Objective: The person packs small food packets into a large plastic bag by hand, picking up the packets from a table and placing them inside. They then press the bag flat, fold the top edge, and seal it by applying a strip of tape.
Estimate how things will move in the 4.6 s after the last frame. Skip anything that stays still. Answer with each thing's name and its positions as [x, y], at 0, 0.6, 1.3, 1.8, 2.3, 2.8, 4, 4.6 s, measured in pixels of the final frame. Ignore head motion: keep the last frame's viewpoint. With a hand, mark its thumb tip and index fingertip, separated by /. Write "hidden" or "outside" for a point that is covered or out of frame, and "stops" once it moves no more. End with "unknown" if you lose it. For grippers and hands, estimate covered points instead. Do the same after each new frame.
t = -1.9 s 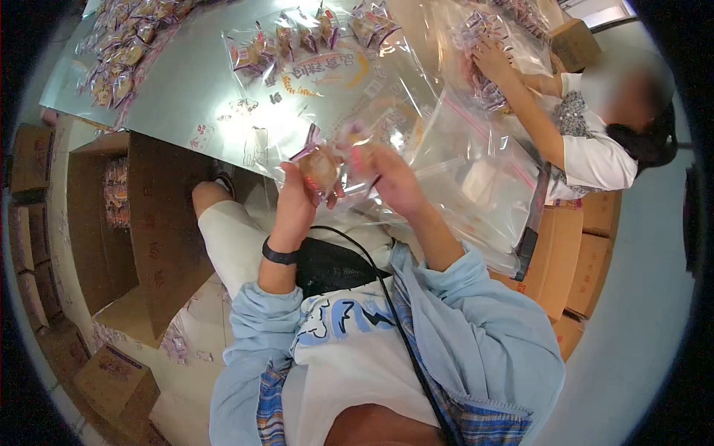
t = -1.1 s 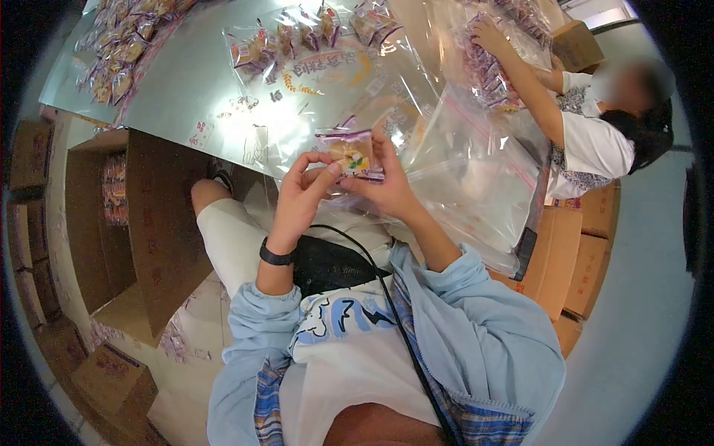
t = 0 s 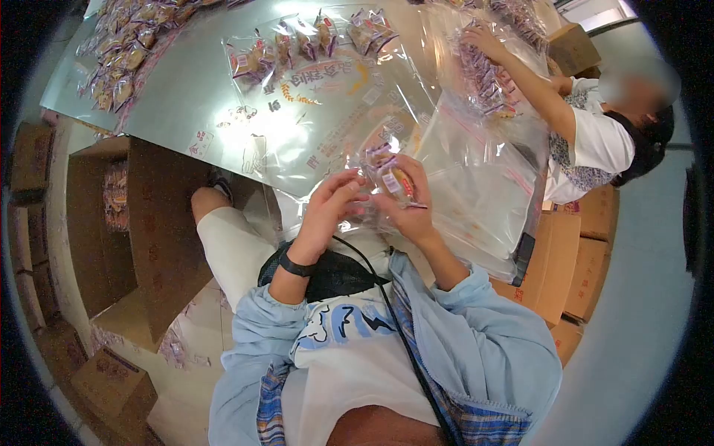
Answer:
large clear printed plastic bag: [329, 111] [329, 111] [338, 115] [338, 117] [338, 116] [335, 110] [324, 97] [343, 106]
purple-edged pastry packet: [379, 173] [393, 189] [405, 170] [405, 175] [417, 181] [360, 143] [352, 25] [354, 26]
purple-edged pastry packet: [396, 182] [407, 191] [416, 166] [414, 169] [426, 183] [371, 138] [365, 22] hidden
left hand: [350, 183]/[359, 174] [326, 159]/[336, 152] [345, 162]/[335, 141] [325, 155]/[325, 147] [323, 144]/[319, 127] [323, 112]/[322, 104] [368, 150]/[354, 126] [346, 34]/[337, 9]
right hand: [370, 200]/[394, 159] [395, 205]/[402, 172] [403, 193]/[405, 169] [411, 196]/[409, 164] [419, 199]/[417, 168] [362, 161]/[364, 124] [338, 40]/[353, 19] [346, 45]/[359, 23]

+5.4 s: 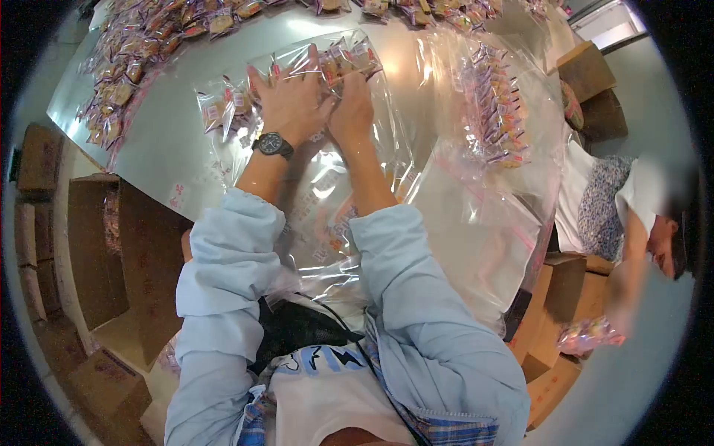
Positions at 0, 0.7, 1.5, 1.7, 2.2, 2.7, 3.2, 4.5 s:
large clear printed plastic bag: [318, 167] [319, 166] [311, 157] [310, 156] [312, 164] [312, 167] [309, 162] [298, 161]
purple-edged pastry packet: [340, 72] [336, 60] [328, 55] [323, 57] [335, 60] [334, 62] [328, 59] hidden
row of wrapped pastry packets: [284, 80] [274, 81] [269, 74] [267, 70] [272, 76] [269, 82] [268, 79] [261, 77]
left hand: [325, 99]/[312, 48] [319, 82]/[310, 59] [295, 77]/[294, 44] [299, 73]/[296, 41] [306, 72]/[310, 54] [311, 75]/[307, 57] [310, 64]/[303, 53] [292, 117]/[299, 91]
right hand: [333, 95]/[341, 71] [338, 75]/[352, 42] [330, 75]/[327, 46] [325, 74]/[316, 41] [339, 73]/[344, 52] [338, 79]/[345, 59] [328, 79]/[328, 57] [311, 89]/[323, 56]

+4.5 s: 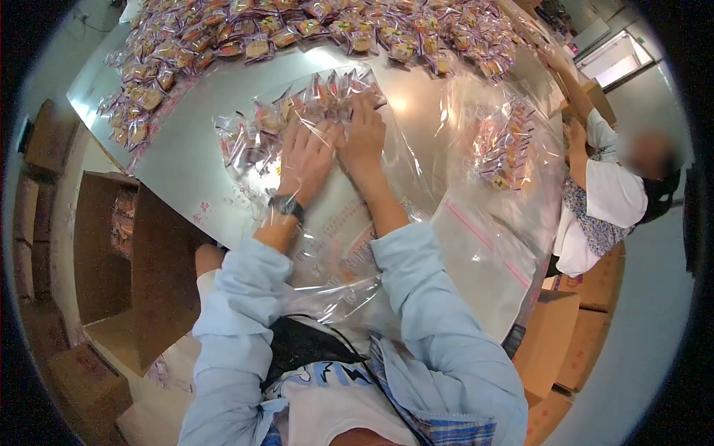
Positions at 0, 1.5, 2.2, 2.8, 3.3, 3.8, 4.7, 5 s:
left hand: [325, 148]/[335, 125] [301, 112]/[304, 94] [308, 113]/[296, 83] [299, 195]/[286, 168] [260, 219]/[247, 204] [233, 215]/[227, 194] [225, 226]/[221, 210] [226, 228]/[221, 214]
right hand: [341, 124]/[355, 95] [316, 124]/[312, 101] [325, 123]/[323, 100] [269, 134]/[253, 109] [256, 146]/[238, 128] [236, 151]/[221, 137] [228, 137]/[220, 121] [218, 141]/[216, 116]

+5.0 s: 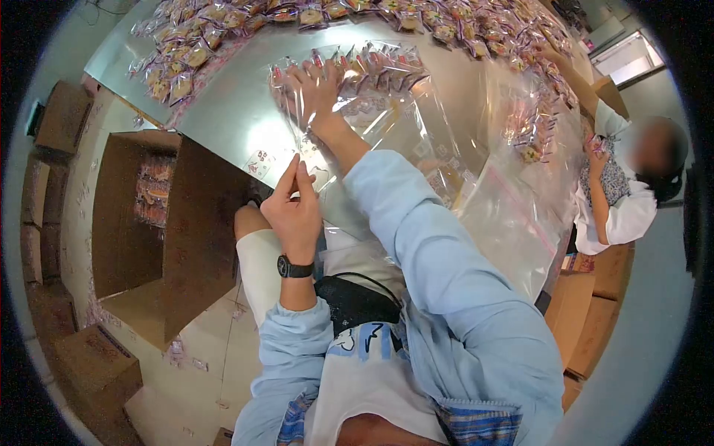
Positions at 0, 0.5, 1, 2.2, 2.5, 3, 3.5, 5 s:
large clear printed plastic bag: [368, 145] [363, 151] [354, 165] [361, 161] [358, 163] [358, 163] [358, 163] [385, 173]
row of wrapped pastry packets: [351, 74] [346, 77] [343, 82] [336, 85] [336, 85] [336, 85] [336, 85] hidden
purple-edged pastry packet: hidden hidden hidden hidden hidden hidden [315, 18] [412, 278]
left hand: [304, 168]/[295, 156] [300, 184]/[291, 170] [289, 190]/[281, 179] [294, 190]/[281, 177] [399, 254]/[395, 224] [398, 218]/[380, 182] [401, 215]/[384, 182] [401, 172]/[381, 149]
right hand: [283, 93]/[283, 69] [322, 102]/[328, 71] [339, 102]/[355, 76] [354, 230]/[349, 207] [454, 157]/[457, 142] [373, 24]/[379, 5] [312, 29]/[316, 1] [412, 296]/[400, 268]

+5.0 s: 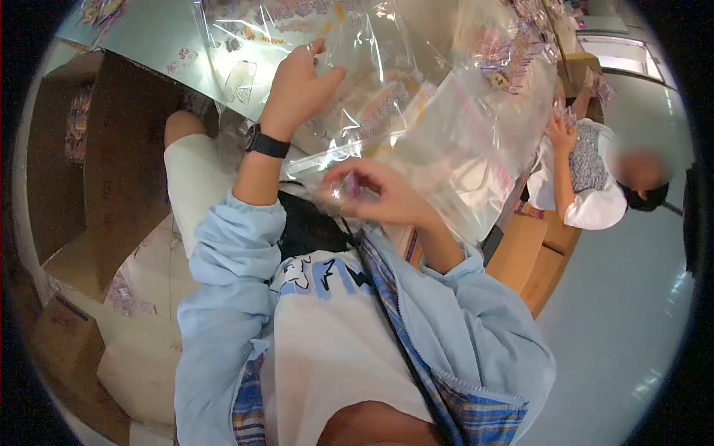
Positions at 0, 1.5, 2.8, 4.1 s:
large clear printed plastic bag: [324, 78] [323, 60] [304, 65] [303, 69]
purple-edged pastry packet: [344, 192] outside outside hidden
left hand: [338, 67]/[318, 43] outside outside outside
right hand: [343, 215]/[329, 180] outside outside outside

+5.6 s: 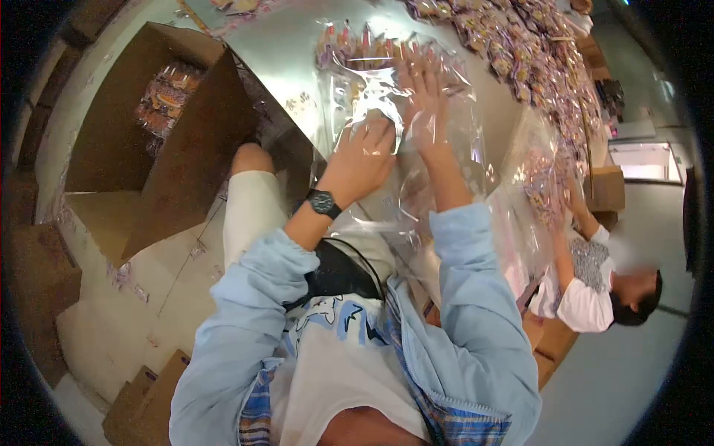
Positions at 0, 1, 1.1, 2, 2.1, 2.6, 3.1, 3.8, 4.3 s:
left hand: [389, 161]/[388, 133] [308, 107]/[303, 91] [305, 118]/[302, 100] [301, 134]/[300, 101] stops
right hand: [387, 103]/[404, 69] [439, 11]/[470, 2] [433, 8]/outside outside outside outside outside outside outside

